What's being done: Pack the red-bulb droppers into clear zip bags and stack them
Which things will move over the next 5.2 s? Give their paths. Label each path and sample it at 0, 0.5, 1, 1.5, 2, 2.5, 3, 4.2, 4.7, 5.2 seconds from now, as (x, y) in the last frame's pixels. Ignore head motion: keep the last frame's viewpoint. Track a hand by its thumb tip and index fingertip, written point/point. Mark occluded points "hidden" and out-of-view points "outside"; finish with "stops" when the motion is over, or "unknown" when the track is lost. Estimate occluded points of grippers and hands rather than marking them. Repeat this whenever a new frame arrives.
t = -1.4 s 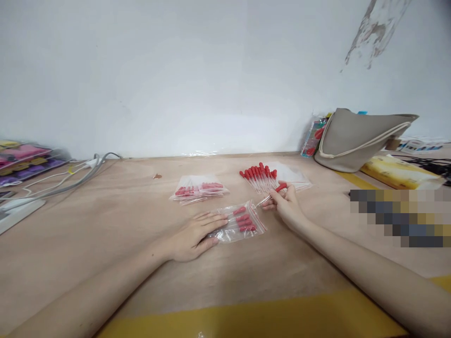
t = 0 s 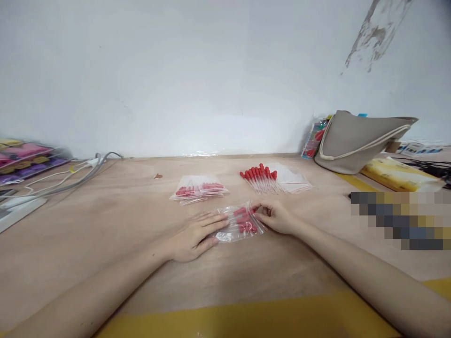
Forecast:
clear zip bag: (238, 223) (239, 222) (246, 224) (249, 174) (221, 186) (201, 190) stops
stack of bagged droppers: (199, 189) (199, 189) (199, 189) (200, 188) (190, 189) (170, 191) stops
clear zip bag: hidden hidden hidden hidden hidden (291, 182) (295, 157) (241, 224) stops
red-bulb dropper: hidden hidden hidden hidden hidden hidden hidden (259, 171) (278, 200) (275, 199)
left hand: (217, 240)/(232, 222) (217, 240)/(232, 222) (217, 237)/(231, 222) (220, 195)/(217, 174) (217, 195)/(222, 186) (191, 200)/(199, 191) (190, 197)/(200, 182) (224, 239)/(235, 227) (218, 238)/(230, 222) (219, 238)/(229, 222)
right hand: (256, 215)/(250, 212) (250, 212)/(246, 214) (253, 208)/(258, 214) (264, 167)/(265, 168) (238, 197)/(244, 199) (283, 182)/(291, 183) (294, 163)/(296, 165) (255, 175)/(256, 165) (276, 196)/(285, 189) (274, 194)/(284, 187)

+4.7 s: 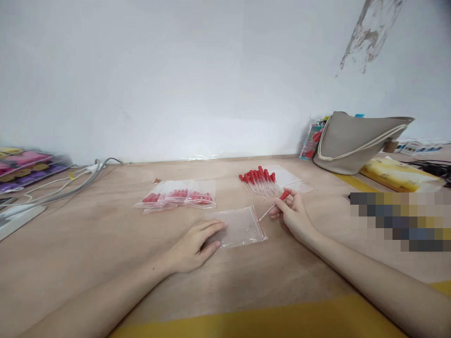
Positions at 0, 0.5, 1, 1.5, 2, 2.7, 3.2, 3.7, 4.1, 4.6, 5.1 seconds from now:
red-bulb dropper: (277, 203) (275, 202) (254, 219) (246, 226) (245, 230) (242, 237) stops
red-bulb dropper: hidden hidden hidden hidden hidden hidden hidden hidden (276, 204) (274, 205) (258, 225)
left hand: (217, 243)/(229, 226) (218, 243)/(228, 226) (218, 243)/(229, 223) (220, 242)/(229, 223) (221, 243)/(231, 230) (221, 243)/(223, 241) (220, 243)/(226, 229) stops
right hand: (275, 199)/(284, 191) (273, 197)/(283, 190) (265, 221)/(265, 213) (260, 230)/(258, 227) unknown

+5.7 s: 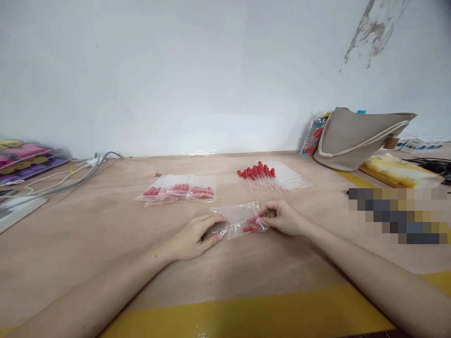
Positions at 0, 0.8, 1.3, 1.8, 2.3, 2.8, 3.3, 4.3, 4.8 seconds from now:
red-bulb dropper: hidden hidden hidden (259, 173) (275, 196) (269, 200) (260, 209) (244, 215) (239, 219)
right hand: (256, 220)/(259, 222) (259, 211)/(261, 197) (247, 178)/(249, 176) (254, 174)/(257, 162) (271, 194)/(281, 183) (272, 196)/(277, 192) (270, 207)/(269, 206) (258, 213)/(252, 210) (261, 202)/(259, 203)

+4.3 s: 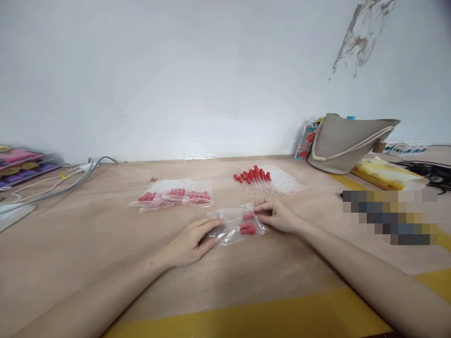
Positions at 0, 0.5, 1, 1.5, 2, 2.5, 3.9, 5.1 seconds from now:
red-bulb dropper: hidden hidden hidden (273, 186) (258, 210) (243, 217) (233, 216) (233, 216)
red-bulb dropper: hidden hidden (239, 182) (239, 182) (239, 182) (239, 182) (239, 174) (257, 205)
right hand: (254, 217)/(249, 215) (258, 206)/(255, 207) unknown

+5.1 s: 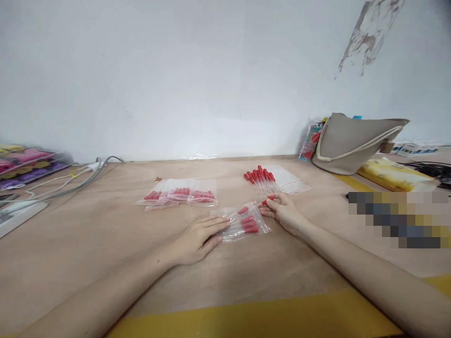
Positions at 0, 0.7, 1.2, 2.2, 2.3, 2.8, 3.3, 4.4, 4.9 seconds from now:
clear zip bag: (241, 222) (241, 222) (243, 222) (216, 190) (216, 191) (212, 190) stops
clear zip bag: hidden hidden hidden hidden hidden (290, 182) (261, 163) (241, 221) (243, 220)
red-bulb dropper: (261, 205) (243, 216) (240, 218) hidden hidden hidden hidden hidden hidden
red-bulb dropper: hidden hidden hidden hidden hidden hidden hidden (271, 165) (278, 196)
left hand: (222, 238)/(234, 225) (222, 238)/(234, 224) (221, 238)/(234, 224) (208, 205)/(217, 195) (208, 205)/(219, 198) (208, 206)/(214, 196) (207, 205)/(212, 188) (227, 241)/(239, 230) (229, 238)/(236, 225)
right hand: (264, 199)/(271, 196) (252, 214)/(251, 211) (251, 214)/(253, 215) (243, 187)/(249, 195) (272, 175)/(274, 179) (293, 182)/(299, 181) (262, 180)/(257, 180) (268, 161)/(269, 161) (281, 184)/(286, 184)

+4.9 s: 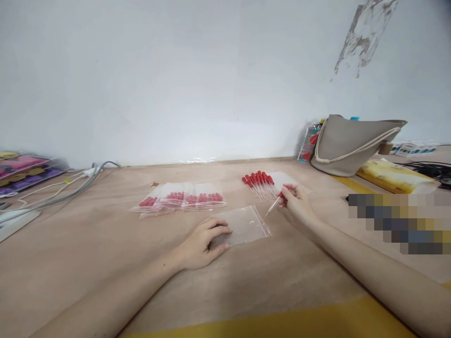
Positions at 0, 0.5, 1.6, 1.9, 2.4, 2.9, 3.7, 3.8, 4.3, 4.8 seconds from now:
red-bulb dropper: (277, 200) (258, 215) (250, 223) (245, 230) stops
red-bulb dropper: hidden hidden hidden hidden hidden hidden (277, 204) (275, 207) (259, 218) (248, 227)
right hand: (280, 188)/(284, 187) (267, 207)/(271, 206) (265, 223)/(265, 219) (264, 227)/(257, 230) (258, 182)/(259, 184) (252, 178)/(254, 180) (273, 199)/(284, 195) (271, 203)/(280, 199) (267, 223)/(263, 218) (260, 226)/(262, 219)

